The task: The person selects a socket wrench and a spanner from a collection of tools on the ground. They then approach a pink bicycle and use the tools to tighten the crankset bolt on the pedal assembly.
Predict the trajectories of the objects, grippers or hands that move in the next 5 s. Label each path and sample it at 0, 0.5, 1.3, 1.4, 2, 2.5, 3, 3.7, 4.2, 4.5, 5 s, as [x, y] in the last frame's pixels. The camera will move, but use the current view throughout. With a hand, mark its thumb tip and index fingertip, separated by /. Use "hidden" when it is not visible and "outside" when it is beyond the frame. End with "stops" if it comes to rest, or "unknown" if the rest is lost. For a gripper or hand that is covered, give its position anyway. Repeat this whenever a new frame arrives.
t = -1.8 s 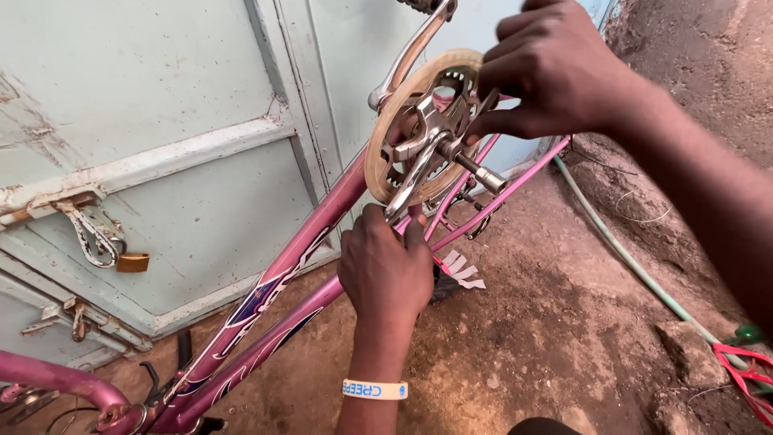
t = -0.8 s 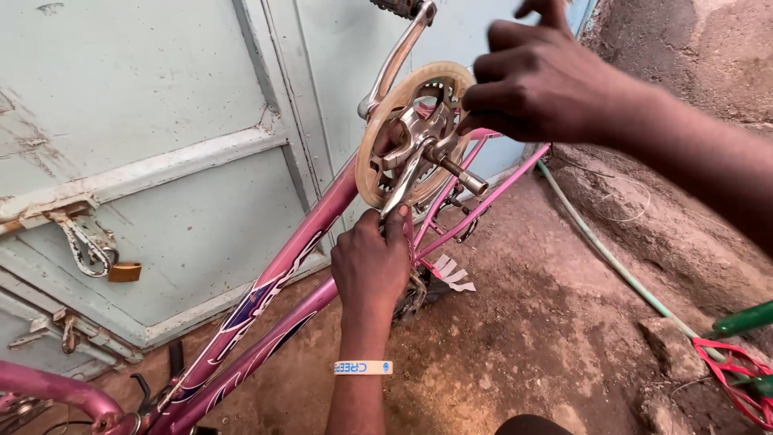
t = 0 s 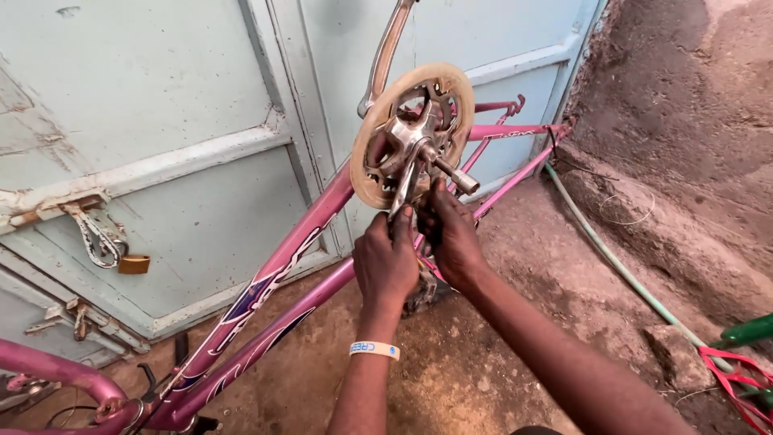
silver spanner: [440, 205] [505, 118] [471, 78] [469, 81] [463, 187] [497, 153] [479, 84] [439, 199] [497, 103] [459, 69] [478, 114]
left hand: [413, 210]/[411, 237] [399, 208]/[392, 243] [395, 207]/[378, 233] [394, 209]/[382, 233] [406, 210]/[403, 233] [409, 213]/[403, 240] [393, 211]/[386, 235] [415, 204]/[411, 226] [396, 205]/[383, 229] [395, 207]/[383, 234] [386, 201]/[385, 232]
right hand: [434, 187]/[426, 201] [475, 150]/[500, 143] [450, 133]/[478, 116] [450, 134]/[474, 119] [445, 185]/[458, 204] [482, 157]/[486, 171] [461, 136]/[479, 111] [448, 178]/[436, 218] [472, 139]/[497, 115] [449, 136]/[462, 91] [458, 133]/[476, 132]

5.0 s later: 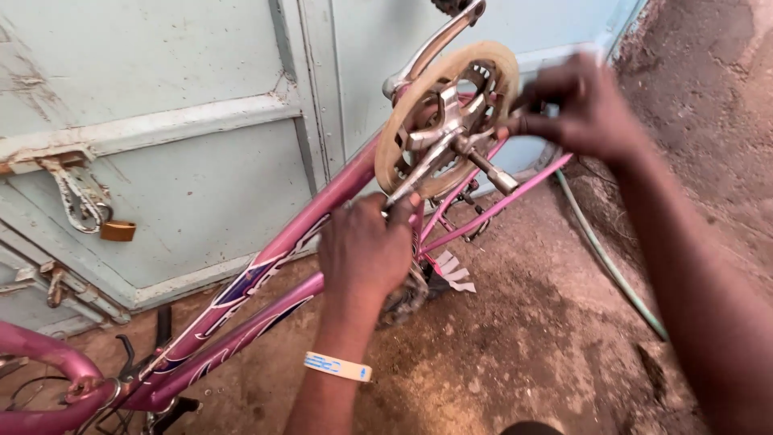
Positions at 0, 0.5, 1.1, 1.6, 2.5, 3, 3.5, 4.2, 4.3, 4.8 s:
silver spanner: [525, 111] [522, 156] [527, 78] [529, 80] [531, 116] [527, 121] [526, 135] [521, 125] [525, 116] [532, 125]
metal socket wrench: [489, 169] [495, 175] [495, 175] [501, 169] [488, 193] [490, 193] [491, 203] [483, 182] [483, 178] [490, 174]
pink bicycle: [351, 180] [356, 180] [357, 183] [366, 163] [356, 163] [359, 154] [349, 175] [351, 161] [355, 160] [355, 178]
left hand: [414, 196]/[407, 229] [437, 212]/[418, 235] [419, 208]/[397, 238] [413, 200]/[405, 225] [407, 193]/[399, 201] [409, 179]/[404, 179] [411, 206]/[403, 230] [415, 178]/[413, 184] [420, 176]/[420, 185] [426, 183]/[400, 212]
right hand: [502, 130]/[519, 131] [502, 156]/[507, 165] [493, 133]/[516, 107] [507, 110]/[559, 64] [511, 142]/[552, 125] [512, 139]/[543, 119] [510, 150]/[531, 141] [511, 139]/[525, 123] [504, 138]/[534, 124] [499, 143]/[539, 134]

